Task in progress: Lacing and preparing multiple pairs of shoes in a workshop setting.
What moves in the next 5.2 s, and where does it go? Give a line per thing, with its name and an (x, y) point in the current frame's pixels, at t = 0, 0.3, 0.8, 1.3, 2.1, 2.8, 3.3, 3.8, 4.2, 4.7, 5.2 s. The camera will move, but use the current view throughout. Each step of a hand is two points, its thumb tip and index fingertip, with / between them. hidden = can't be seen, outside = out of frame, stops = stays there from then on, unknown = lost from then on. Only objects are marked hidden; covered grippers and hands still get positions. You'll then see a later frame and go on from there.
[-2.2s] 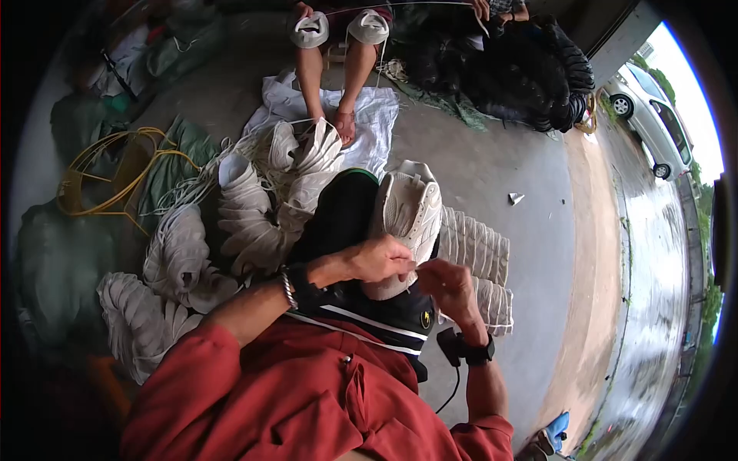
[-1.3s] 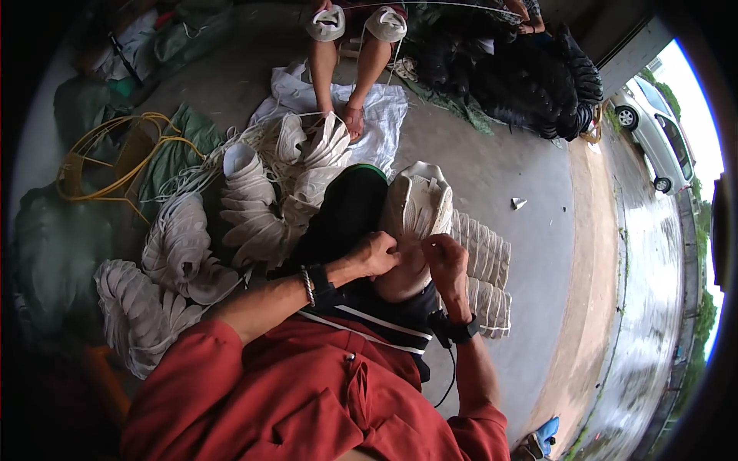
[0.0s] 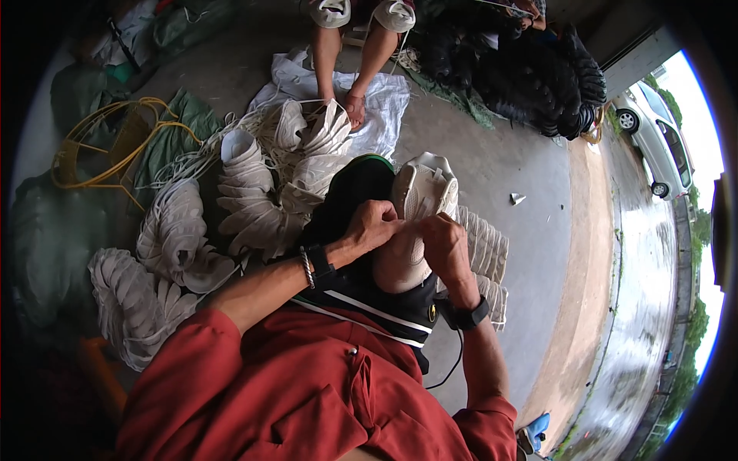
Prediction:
white flat shoelace: (409, 221) (413, 210) (379, 211) (415, 225) (415, 223) (415, 222) (397, 218) (406, 226) (413, 226) stops
left hand: (406, 219)/(392, 223) (412, 218)/(409, 213) (280, 183)/(281, 174) (379, 216)/(389, 231) (151, 218)/(149, 220) (122, 249)/(119, 249) (349, 193)/(351, 195) (390, 221)/(385, 227) (394, 219)/(387, 223) (396, 223)/(392, 223) (394, 219)/(401, 208)
right hand: (426, 230)/(425, 226) (417, 222)/(421, 215) (460, 254)/(459, 239) (456, 251)/(451, 250) (569, 323)/(566, 332) (559, 407)/(560, 408) (514, 375)/(511, 376) (492, 324)/(490, 324) (442, 243)/(438, 248) (431, 233)/(437, 238) (432, 210)/(432, 202)

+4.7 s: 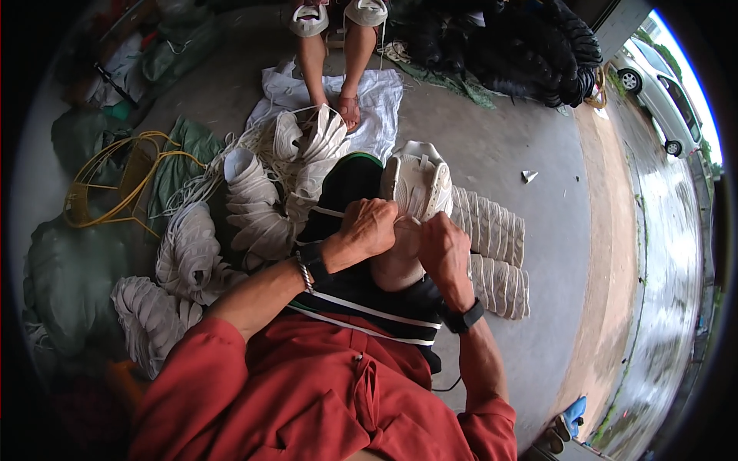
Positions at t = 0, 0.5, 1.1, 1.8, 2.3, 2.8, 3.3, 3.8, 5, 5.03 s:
white sneaker upper: (412, 213) (409, 215) (408, 217) (412, 218) (396, 214) (411, 217) (412, 218) (410, 218) (402, 218) (402, 218)
white flat shoelace: (407, 218) (408, 220) (396, 223) (401, 225) (400, 221) (391, 237) (419, 228) (417, 232) (384, 215) (385, 215)
left hand: (390, 219)/(386, 220) (386, 215)/(391, 203) (377, 220)/(381, 213) (388, 220)/(391, 213) (397, 209)/(397, 200) (445, 352)/(430, 348) (421, 217)/(423, 224) (418, 218)/(417, 222) (361, 175)/(382, 190) (359, 170)/(387, 186)
right hand: (428, 225)/(436, 229) (423, 200)/(421, 193) (398, 214)/(397, 184) (402, 216)/(404, 200) (431, 177)/(427, 173) (433, 217)/(435, 213) (440, 234)/(427, 217) (431, 223)/(430, 216) (407, 206)/(402, 208) (409, 205)/(404, 206)

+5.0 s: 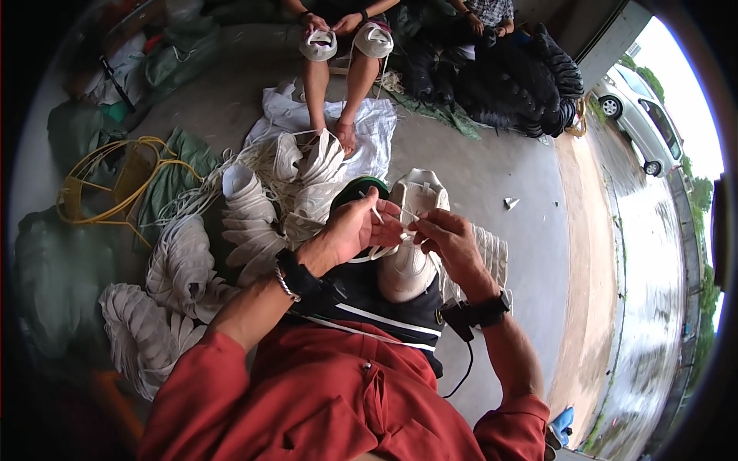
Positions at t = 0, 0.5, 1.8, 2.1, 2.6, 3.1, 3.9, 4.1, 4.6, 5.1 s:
white flat shoelace: (399, 230) (395, 230) (403, 244) (481, 217) (426, 217) (403, 234) (425, 212) stops
left hand: (378, 191)/(400, 206) (392, 205)/(415, 210) (413, 308)/(418, 294) (425, 278)/(427, 269) (416, 180)/(421, 200) (419, 295)/(427, 284) (404, 235)/(405, 234) (403, 237)/(405, 235) (399, 238)/(401, 235) (403, 244)/(399, 242)
right hand: (421, 222)/(415, 223) (404, 223)/(404, 215) (482, 121)/(467, 132) unknown

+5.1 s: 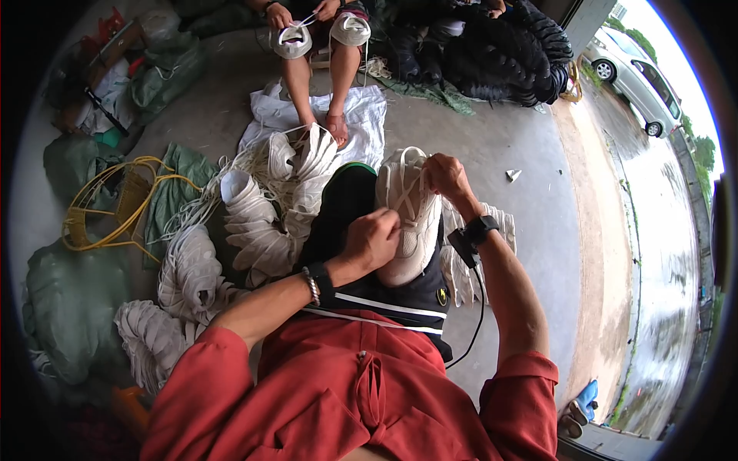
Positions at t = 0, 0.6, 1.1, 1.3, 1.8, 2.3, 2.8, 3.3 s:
white flat shoelace: (409, 191) (410, 188) (405, 199) (408, 192) (419, 154) (302, 152) (388, 206) (417, 215)
left hand: (394, 227)/(391, 225) (411, 227)/(412, 223) (429, 284)/(434, 281) (403, 252)/(408, 252) (416, 236)/(413, 221) (225, 91)/(259, 95) (199, 203)/(209, 204) (331, 184)/(339, 191)
right hand: (430, 160)/(426, 170) (424, 161)/(425, 169) (423, 163)/(420, 172) (444, 135)/(434, 145) (472, 23)/(451, 66) (394, 236)/(384, 229) (523, 167)/(520, 166) (579, 200)/(579, 192)

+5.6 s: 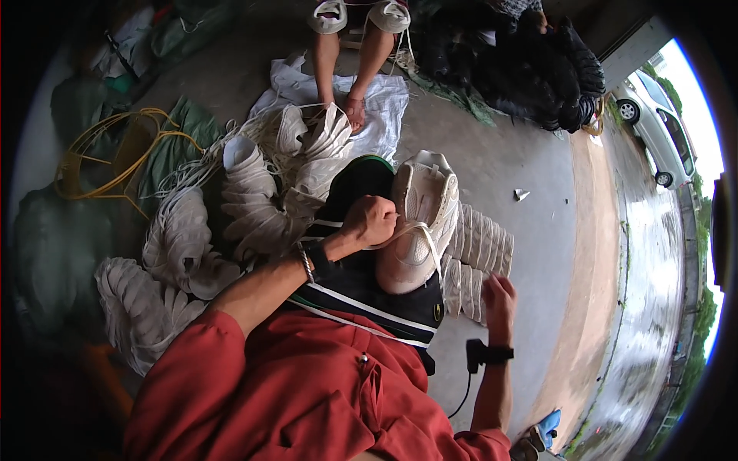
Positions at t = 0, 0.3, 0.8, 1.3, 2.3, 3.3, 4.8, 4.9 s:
white flat shoelace: (413, 226) (418, 226) (419, 225) (419, 227) (432, 227) (425, 232) (351, 211) (371, 214)
left hand: (396, 215)/(390, 220) (399, 216)/(395, 218) (397, 213)/(391, 218) (390, 209)/(407, 201) (437, 226)/(438, 219) (443, 225)/(441, 220) (148, 197)/(150, 198) (208, 174)/(211, 176)
right hand: (494, 279)/(491, 278) (448, 232)/(448, 232) (444, 225)/(451, 218) (435, 199)/(436, 191) (460, 223)/(456, 215) (446, 229)/(443, 216) (493, 194)/(486, 196) (451, 213)/(449, 216)

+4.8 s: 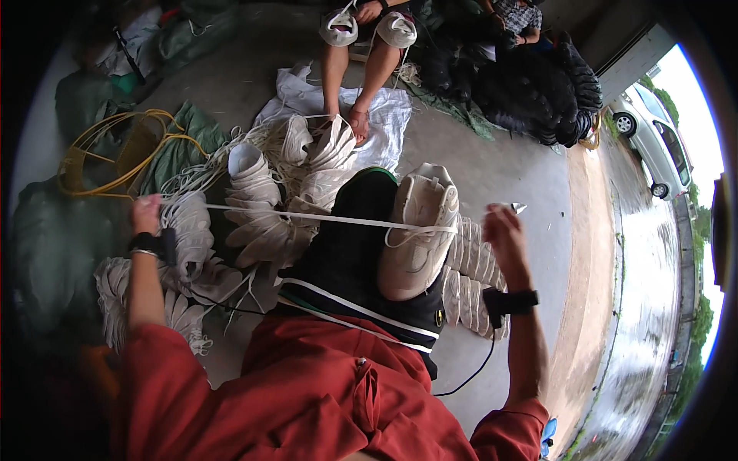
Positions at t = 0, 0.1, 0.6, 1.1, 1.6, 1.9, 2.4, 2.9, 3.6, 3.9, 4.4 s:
white flat shoelace: (352, 221) (377, 224) (416, 226) (434, 227) (433, 225) (434, 222) (436, 224) (433, 233) (430, 230) (422, 225) (412, 220)
left hand: (150, 196)/(152, 198) (214, 177)/(217, 179) (385, 238)/(387, 231) (420, 229)/(417, 225) (413, 223)/(410, 217) (409, 224)/(408, 220) (418, 233)/(417, 230) (426, 235)/(427, 231) (425, 234)/(421, 238) (400, 214)/(397, 210) (364, 194)/(355, 196)
right hand: (494, 208)/(487, 210) (455, 225)/(453, 228) (449, 228)/(459, 232) (500, 228)/(502, 238) (480, 214)/(481, 226) (488, 216)/(489, 228) (503, 207)/(499, 214) (442, 240)/(444, 233) (437, 242)/(439, 236) (450, 243)/(450, 244) (449, 234)/(447, 239)

